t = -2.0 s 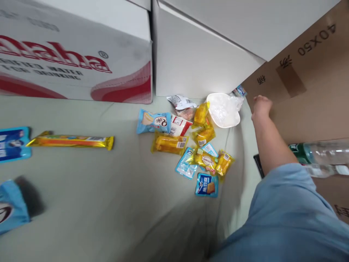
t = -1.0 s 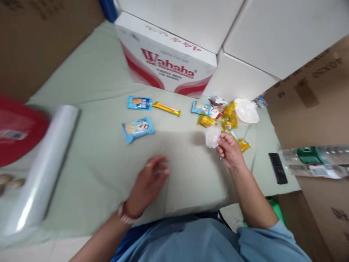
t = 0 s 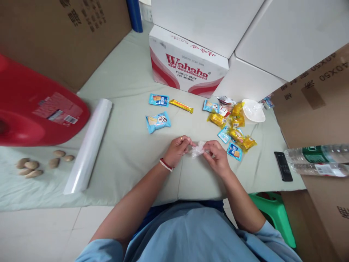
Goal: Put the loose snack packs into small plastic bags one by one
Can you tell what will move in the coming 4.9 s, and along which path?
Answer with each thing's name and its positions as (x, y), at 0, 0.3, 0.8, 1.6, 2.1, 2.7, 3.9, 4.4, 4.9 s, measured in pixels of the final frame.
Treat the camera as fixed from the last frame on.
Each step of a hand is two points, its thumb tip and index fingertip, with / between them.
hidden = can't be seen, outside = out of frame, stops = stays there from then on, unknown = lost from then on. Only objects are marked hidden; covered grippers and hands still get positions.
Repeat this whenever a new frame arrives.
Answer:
clear plastic wrap sheet: (197, 149) (194, 148) (194, 139) (193, 137) (191, 142) (201, 137) (197, 137) (195, 131) (191, 137)
small crumpled clear plastic wad: hidden hidden (281, 106) (257, 128) (257, 128) (257, 128) hidden hidden hidden
left hand: (193, 138)/(192, 145) (196, 142)/(190, 147) (191, 134)/(184, 138) (190, 135)/(184, 139) (189, 137)/(183, 142) (194, 140)/(191, 141) (191, 137)/(185, 135) (188, 141)/(186, 140) (188, 135)/(185, 139)
right hand: (204, 151)/(201, 149) (202, 152)/(198, 152) (286, 108)/(283, 106) (207, 147)/(205, 140) (197, 146)/(199, 143) (215, 135)/(215, 138) unknown

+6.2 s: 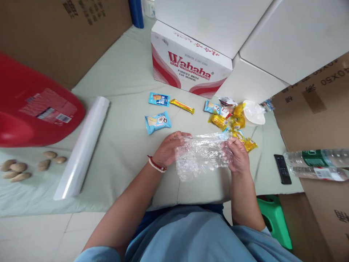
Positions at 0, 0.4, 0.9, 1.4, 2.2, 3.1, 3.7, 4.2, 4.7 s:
clear plastic wrap sheet: (202, 155) (205, 144) (201, 142) (214, 144) (182, 174) (195, 166) (190, 170) stops
red and white snack pack: (225, 113) (225, 113) (225, 113) (225, 113) (225, 113) (225, 113) (225, 113) (227, 112) (220, 125)
left hand: (186, 140)/(179, 142) (180, 137)/(173, 128) (220, 163)/(213, 157) (205, 147)/(194, 151) unknown
right hand: (227, 141)/(229, 145) (236, 146)/(235, 150) (230, 153)/(229, 153) (244, 157)/(232, 145) (220, 157)/(219, 159) (231, 148)/(231, 145) (223, 197)/(216, 185) (229, 115)/(228, 111) unknown

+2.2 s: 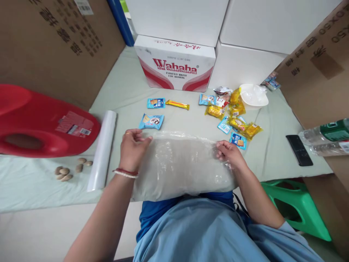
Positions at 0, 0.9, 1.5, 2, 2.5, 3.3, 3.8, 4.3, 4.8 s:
clear plastic wrap sheet: (183, 164) (195, 156) (191, 161) stops
red and white snack pack: (220, 102) (220, 102) (220, 102) (221, 100) (213, 113) (191, 149) (185, 154) stops
right hand: (215, 143)/(217, 146) (230, 134)/(230, 131) (225, 181)/(217, 171) (225, 102)/(224, 98) unknown

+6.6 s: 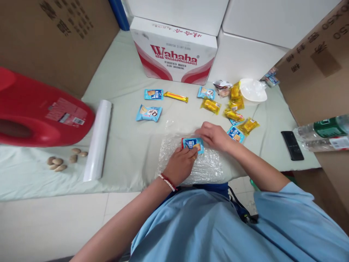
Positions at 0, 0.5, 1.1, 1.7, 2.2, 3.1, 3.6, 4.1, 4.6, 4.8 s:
clear plastic wrap sheet: (192, 157) (195, 161) (194, 163) (189, 162) (191, 154) (178, 144) (188, 147) (196, 145) (194, 149) (194, 152)
red and white snack pack: (183, 144) (190, 140) (190, 141) (190, 140) (191, 141) hidden hidden hidden hidden hidden
left hand: (194, 157)/(198, 153) (186, 160)/(195, 156) (180, 161)/(179, 164) (178, 156)/(190, 150) (191, 154)/(189, 153) (162, 141)/(159, 138) (185, 154)/(185, 139) (187, 151)/(187, 139) (184, 147)/(187, 138) (185, 148)/(189, 138)
right hand: (199, 137)/(195, 137) (191, 152)/(197, 156) (193, 154)/(202, 157) (197, 171)/(193, 158) (197, 154)/(192, 153) (193, 139)/(192, 140) (193, 137)/(192, 140) (214, 134)/(208, 131) (189, 144)/(192, 141) (191, 147)/(191, 143)

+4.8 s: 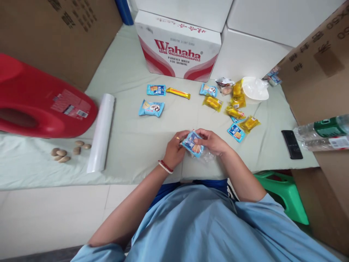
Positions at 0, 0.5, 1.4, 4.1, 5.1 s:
clear plastic wrap sheet: (196, 147) (196, 145) (202, 133) (272, 76) (272, 76)
blue cracker pack: (193, 144) (193, 141) (202, 135) (272, 76) (272, 76)
clear plastic wrap sheet: hidden hidden hidden (261, 86) (186, 121)
left hand: (187, 143)/(191, 134) (190, 141)/(194, 139) (201, 138)/(195, 135) unknown
right hand: (193, 141)/(193, 138) (193, 135)/(193, 136) (201, 142)/(198, 132) (262, 87)/(266, 85) (195, 123)/(195, 127)

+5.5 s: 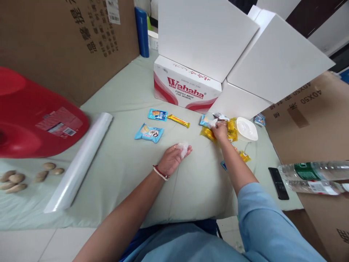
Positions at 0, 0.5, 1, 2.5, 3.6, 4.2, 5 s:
small crumpled clear plastic wad: (213, 124) (189, 153) (258, 120) hidden hidden hidden hidden
clear plastic wrap sheet: (183, 149) (186, 150) (188, 151) (193, 149) (186, 152) (190, 151) (202, 165)
left hand: (184, 149)/(185, 147) (190, 151)/(188, 146) (192, 156)/(191, 144) (188, 150)/(181, 149) (185, 148)/(178, 146) (187, 148)/(177, 147) (190, 151)/(188, 148)
right hand: (215, 124)/(216, 125) (184, 163)/(187, 149) (255, 126)/(257, 122) (202, 148)/(202, 148) (196, 150)/(196, 150) (200, 148)/(199, 150) (219, 160)/(218, 162)

